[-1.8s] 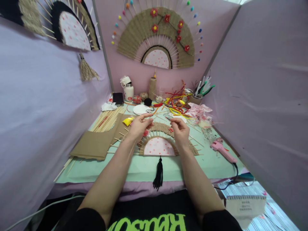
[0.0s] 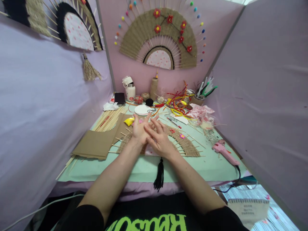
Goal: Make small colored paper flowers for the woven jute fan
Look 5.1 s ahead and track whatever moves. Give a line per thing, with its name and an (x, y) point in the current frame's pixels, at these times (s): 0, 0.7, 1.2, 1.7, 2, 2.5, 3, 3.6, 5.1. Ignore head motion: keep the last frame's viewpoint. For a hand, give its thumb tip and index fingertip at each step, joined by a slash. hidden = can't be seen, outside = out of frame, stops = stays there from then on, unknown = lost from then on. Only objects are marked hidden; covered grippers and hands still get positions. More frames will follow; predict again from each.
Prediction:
small red clay petal: hidden hidden (147, 129) (150, 130) (152, 130) (174, 128) (171, 131) stops
left hand: (134, 111)/(151, 110) (136, 112)/(153, 111) (135, 112)/(152, 110) (137, 113)/(154, 112) (139, 114)/(155, 114) (138, 113)/(150, 114) (139, 113)/(149, 114) (140, 114)/(150, 114) (142, 114)/(151, 115)
right hand: (147, 138)/(145, 128) (147, 139)/(144, 129) (149, 137)/(146, 128) (153, 133)/(148, 127) (155, 131)/(152, 130) (175, 127)/(173, 127) (173, 130)/(171, 132) (180, 130)/(176, 128) (176, 132)/(170, 131)

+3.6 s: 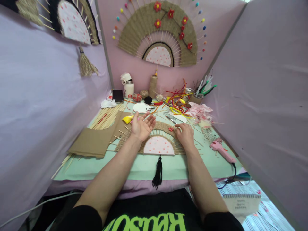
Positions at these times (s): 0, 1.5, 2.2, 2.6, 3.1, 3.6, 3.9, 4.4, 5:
left hand: (139, 112)/(149, 112) (140, 112)/(150, 113) (140, 112)/(150, 113) (140, 112)/(149, 113) (143, 112)/(150, 114) (169, 129)/(173, 130) (171, 130)/(173, 130) (170, 131)/(172, 131) (167, 131)/(171, 130)

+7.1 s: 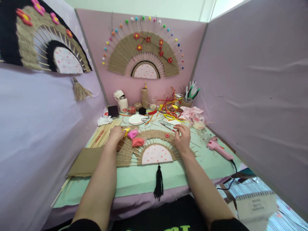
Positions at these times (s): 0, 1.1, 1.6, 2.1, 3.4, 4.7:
yellow clay packet: (126, 132) (155, 132) (157, 134) (157, 133) (159, 134) (123, 134)
left hand: (125, 130)/(122, 128) (153, 134)/(155, 131) (153, 134)/(157, 132) (153, 133)/(156, 131) (155, 133)/(158, 131) (145, 125)/(146, 130)
right hand: (178, 130)/(173, 128) (166, 135)/(162, 133) (163, 134)/(161, 134) (163, 135)/(160, 137) (165, 136)/(165, 138) (155, 129)/(152, 128)

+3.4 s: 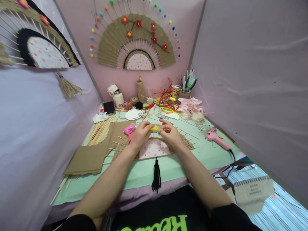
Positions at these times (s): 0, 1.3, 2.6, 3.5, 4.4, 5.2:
yellow clay packet: (154, 128) (117, 131) stops
left hand: (151, 128)/(154, 125) (139, 120)/(141, 125) (140, 124)/(137, 116) (136, 120)/(137, 122) (137, 122)/(137, 116) (142, 126)/(141, 116)
right hand: (161, 130)/(161, 132) (150, 124)/(147, 123) (148, 126)/(145, 126) stops

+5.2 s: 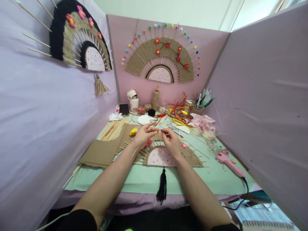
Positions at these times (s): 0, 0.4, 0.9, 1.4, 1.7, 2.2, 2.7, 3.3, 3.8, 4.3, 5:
tiny yellow clay ball: (158, 132) (157, 133) (157, 134) (156, 134) (155, 135) (157, 135) (173, 132) (175, 139) (175, 140) (175, 140) hidden
left hand: (158, 132)/(157, 122) (159, 131)/(157, 124) (160, 132)/(158, 125) (159, 131)/(157, 125) (158, 127)/(157, 129) (159, 129)/(157, 128) (155, 125)/(155, 127) stops
right hand: (163, 133)/(160, 132) (161, 134)/(160, 131) (161, 134)/(160, 131) (160, 135)/(158, 132) (159, 135)/(157, 133) (156, 136)/(156, 134) (173, 133)/(172, 133) (176, 138)/(174, 139) (177, 138)/(173, 139) (179, 141)/(174, 139) (178, 143)/(173, 140)

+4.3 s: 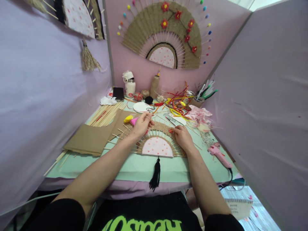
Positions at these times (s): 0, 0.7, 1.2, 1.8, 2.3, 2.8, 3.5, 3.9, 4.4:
left hand: (153, 112)/(153, 116) (154, 113)/(154, 117) (155, 114)/(154, 117) (153, 112)/(153, 115) (147, 107)/(147, 108) (146, 109)/(146, 108) (147, 110)/(146, 109) (148, 112)/(148, 111) unknown
right hand: (175, 131)/(169, 130) (174, 133)/(169, 131) (172, 133)/(169, 131) (195, 125)/(194, 117) (195, 120)/(192, 114) (171, 135)/(171, 131) (171, 134)/(170, 132) (184, 128)/(184, 123) (165, 118)/(162, 116)

